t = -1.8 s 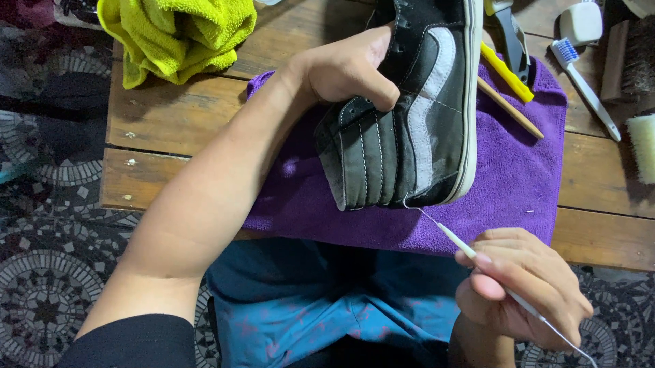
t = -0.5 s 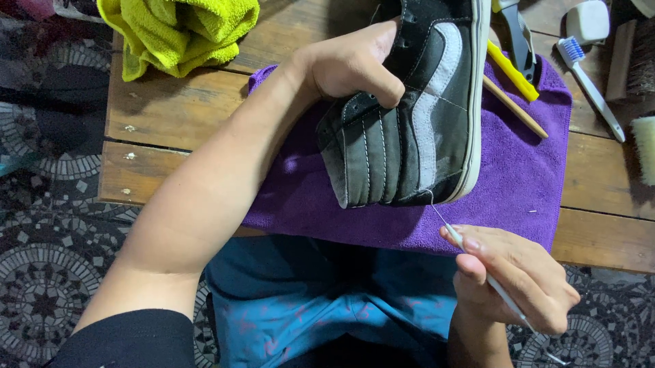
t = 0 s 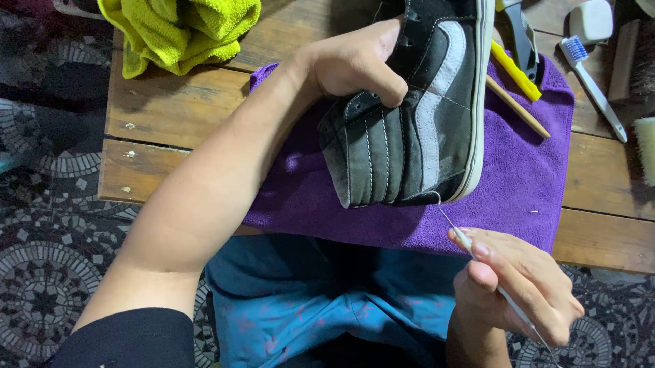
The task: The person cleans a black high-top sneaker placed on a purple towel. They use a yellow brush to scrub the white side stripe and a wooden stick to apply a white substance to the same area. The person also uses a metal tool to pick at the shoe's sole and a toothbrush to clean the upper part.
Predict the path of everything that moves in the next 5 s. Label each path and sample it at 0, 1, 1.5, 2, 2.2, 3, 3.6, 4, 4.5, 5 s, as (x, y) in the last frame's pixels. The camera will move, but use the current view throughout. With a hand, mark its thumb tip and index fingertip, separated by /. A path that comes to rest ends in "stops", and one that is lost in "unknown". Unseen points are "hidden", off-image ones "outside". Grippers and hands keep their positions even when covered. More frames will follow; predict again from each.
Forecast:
black high-top sneaker: (423, 104) (423, 103) (422, 103) (423, 102) (423, 102) (424, 103) (424, 101) (425, 102) (420, 99) (424, 83)
metal hooked pick with white handle: (496, 284) (460, 296) (468, 290) (455, 305) (502, 284) (527, 273) (512, 271) (537, 265) (641, 237) (556, 139)
left hand: (393, 100)/(427, 64) (393, 101)/(421, 67) (394, 100)/(420, 70) (393, 101)/(421, 66) (395, 100)/(428, 64) (394, 100)/(421, 69) (393, 100)/(413, 72) (394, 101)/(423, 76) (385, 102)/(406, 80) (392, 104)/(400, 88)
right hand: (477, 273)/(476, 249) (426, 281)/(442, 264) (441, 277)/(455, 258) (424, 300)/(440, 268) (489, 279)/(493, 258) (529, 265)/(511, 256) (513, 250)/(502, 254) (544, 243)/(521, 244) (621, 210)/(593, 190) (596, 105)/(550, 100)

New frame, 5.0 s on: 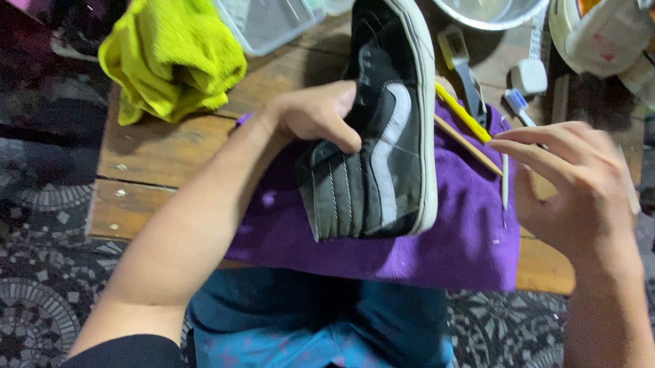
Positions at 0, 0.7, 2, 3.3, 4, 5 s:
black high-top sneaker: (384, 133) (378, 124) (371, 125) (378, 118) (390, 125) (390, 129)
wooden toothbrush: (461, 140) (506, 10) outside outside (505, 85) (471, 108)
left hand: (357, 150)/(363, 136) (364, 145)/(380, 128) (377, 124)/(400, 113) (390, 123)/(388, 114) (378, 96)/(399, 67) (386, 101)/(410, 75)
right hand: (523, 152)/(486, 148) (502, 25)/(510, 9) outside outside (503, 50)/(512, 101) (453, 80)/(491, 117)

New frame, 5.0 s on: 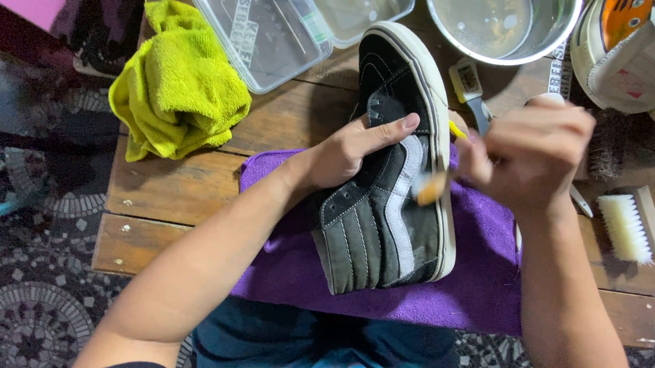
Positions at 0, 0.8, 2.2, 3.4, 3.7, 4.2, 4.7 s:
wooden toothbrush: (481, 162) (478, 159) (496, 211) (501, 185) (506, 167) (503, 171) (481, 189)
left hand: (392, 145)/(417, 120) (417, 127)/(425, 145) (420, 135)/(415, 152) (418, 143)/(427, 155) (419, 140)/(431, 155) (421, 139)/(433, 153) (420, 139)/(416, 163)
right hand: (461, 136)/(504, 171) (465, 124)/(505, 166) (453, 207)/(478, 237) (472, 166)/(488, 199) (475, 140)/(503, 181) (470, 156)/(477, 181) (425, 179)/(454, 202)

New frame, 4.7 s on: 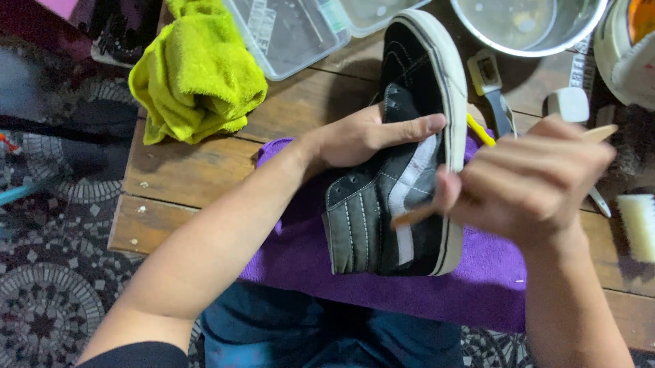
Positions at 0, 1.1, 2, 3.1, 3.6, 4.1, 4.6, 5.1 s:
wooden toothbrush: (501, 177) (459, 195) (473, 199) (459, 206) (480, 191) (487, 173) (463, 185) (474, 205)
left hand: (441, 124)/(434, 150) (376, 170)/(384, 160) (377, 170)/(382, 158) (377, 176)/(392, 161) (384, 173)/(411, 141) (382, 174)/(405, 146) (380, 174)/(401, 157) (389, 163)/(395, 153)
right hand: (445, 165)/(472, 191) (426, 202)/(457, 205) (456, 199)/(463, 193) (420, 214)/(452, 210) (461, 185)/(477, 186) (466, 163)/(488, 174) (445, 191)/(471, 197) (437, 226)/(467, 217)

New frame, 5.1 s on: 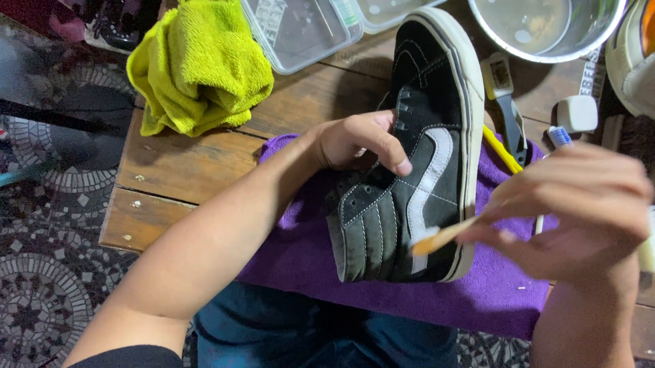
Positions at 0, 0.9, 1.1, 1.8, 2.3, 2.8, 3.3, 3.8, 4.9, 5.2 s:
black high-top sneaker: (422, 160) (428, 162) (428, 161) (424, 160) (423, 160) (422, 155) (428, 158) (422, 161) (431, 172) (431, 176)
wooden toothbrush: (491, 214) (560, 215) (575, 200) (562, 203) (518, 209) (552, 184) (560, 165) (553, 192) (564, 143) (551, 160)
left hand: (403, 166)/(407, 156) (398, 210)/(359, 169) (396, 209)/(355, 168) (394, 207)/(352, 169) (395, 208)/(356, 170) (395, 203)/(371, 191) (400, 205)/(374, 188) (396, 206)/(380, 198) (407, 193)/(437, 149) (440, 168)/(416, 161)
right hand: (452, 233)/(483, 225) (512, 193)/(545, 242) (539, 173)/(575, 235) (529, 175)/(548, 238) (471, 186)/(506, 237) (517, 159)/(530, 208) (527, 113)/(554, 178) (481, 163)/(521, 217) (582, 94)/(547, 133) (545, 114)/(557, 166)

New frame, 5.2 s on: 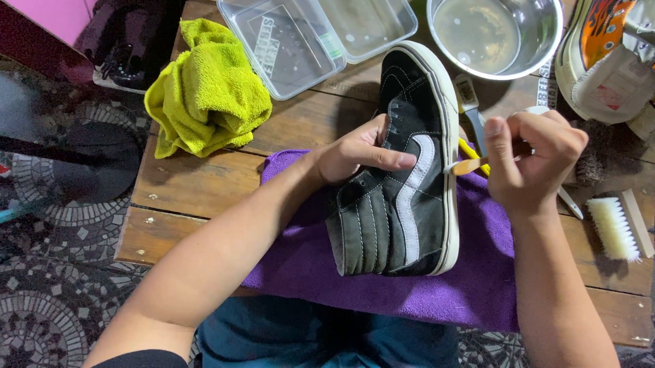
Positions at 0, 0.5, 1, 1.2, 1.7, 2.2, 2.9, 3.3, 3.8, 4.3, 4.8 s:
wooden toothbrush: (507, 155) (492, 163) (495, 143) (492, 166) (503, 156) (502, 182) (507, 164) (515, 190) (528, 190) (532, 218) (492, 230)
left hand: (411, 163)/(394, 160) (412, 129)/(402, 159) (405, 127)/(418, 134) (414, 139)/(431, 132) (425, 155)/(415, 154) (427, 157)/(405, 157) (428, 157)/(415, 162) (423, 164)/(411, 161) (424, 163)/(408, 163) (424, 162)/(411, 162) (422, 160)/(409, 157)
right hand: (495, 117)/(513, 161) (478, 132)/(491, 176) (492, 119)/(486, 163) (473, 148)/(477, 178) (480, 141)/(487, 169) (467, 173)/(502, 205) (496, 136)/(529, 177) (478, 185)/(502, 216) (489, 185)/(517, 223) (497, 236)/(483, 260) (460, 255)/(453, 257)

